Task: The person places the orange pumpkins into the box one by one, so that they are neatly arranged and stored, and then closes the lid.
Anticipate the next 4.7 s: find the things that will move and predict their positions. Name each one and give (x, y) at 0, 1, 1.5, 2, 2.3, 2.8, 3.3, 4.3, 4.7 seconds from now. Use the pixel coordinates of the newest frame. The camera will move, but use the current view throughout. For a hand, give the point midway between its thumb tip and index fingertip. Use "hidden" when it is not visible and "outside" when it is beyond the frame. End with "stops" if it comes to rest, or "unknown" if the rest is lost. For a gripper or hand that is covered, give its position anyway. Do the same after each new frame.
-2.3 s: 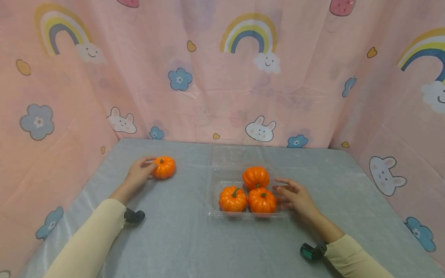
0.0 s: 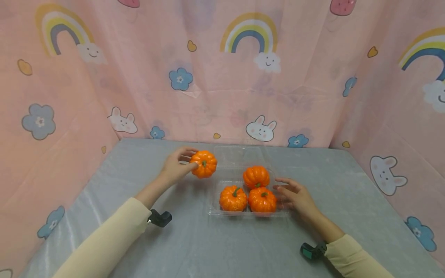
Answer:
small orange pumpkin: (204, 164) (225, 169) (228, 171) (229, 173) stops
left hand: (204, 157) (227, 165) (231, 169) (233, 172) (233, 173) (234, 174) (234, 174) (220, 156) (218, 159)

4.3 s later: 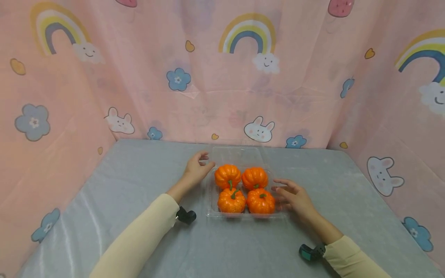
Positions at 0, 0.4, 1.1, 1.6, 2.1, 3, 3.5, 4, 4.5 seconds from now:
clear plastic box's hinged lid: (240, 158) (240, 158) (240, 158) (240, 157) (240, 150) (241, 140) (242, 139) (245, 148) (250, 169)

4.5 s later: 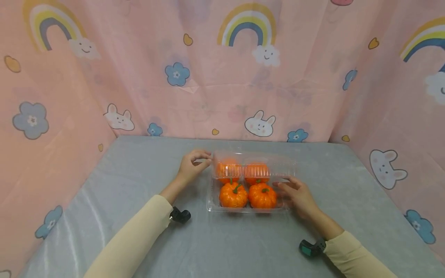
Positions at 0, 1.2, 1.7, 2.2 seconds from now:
clear plastic box's hinged lid: (250, 164) (245, 183) stops
left hand: (217, 160) (215, 188) stops
right hand: (282, 179) (289, 193) (286, 195) (286, 195)

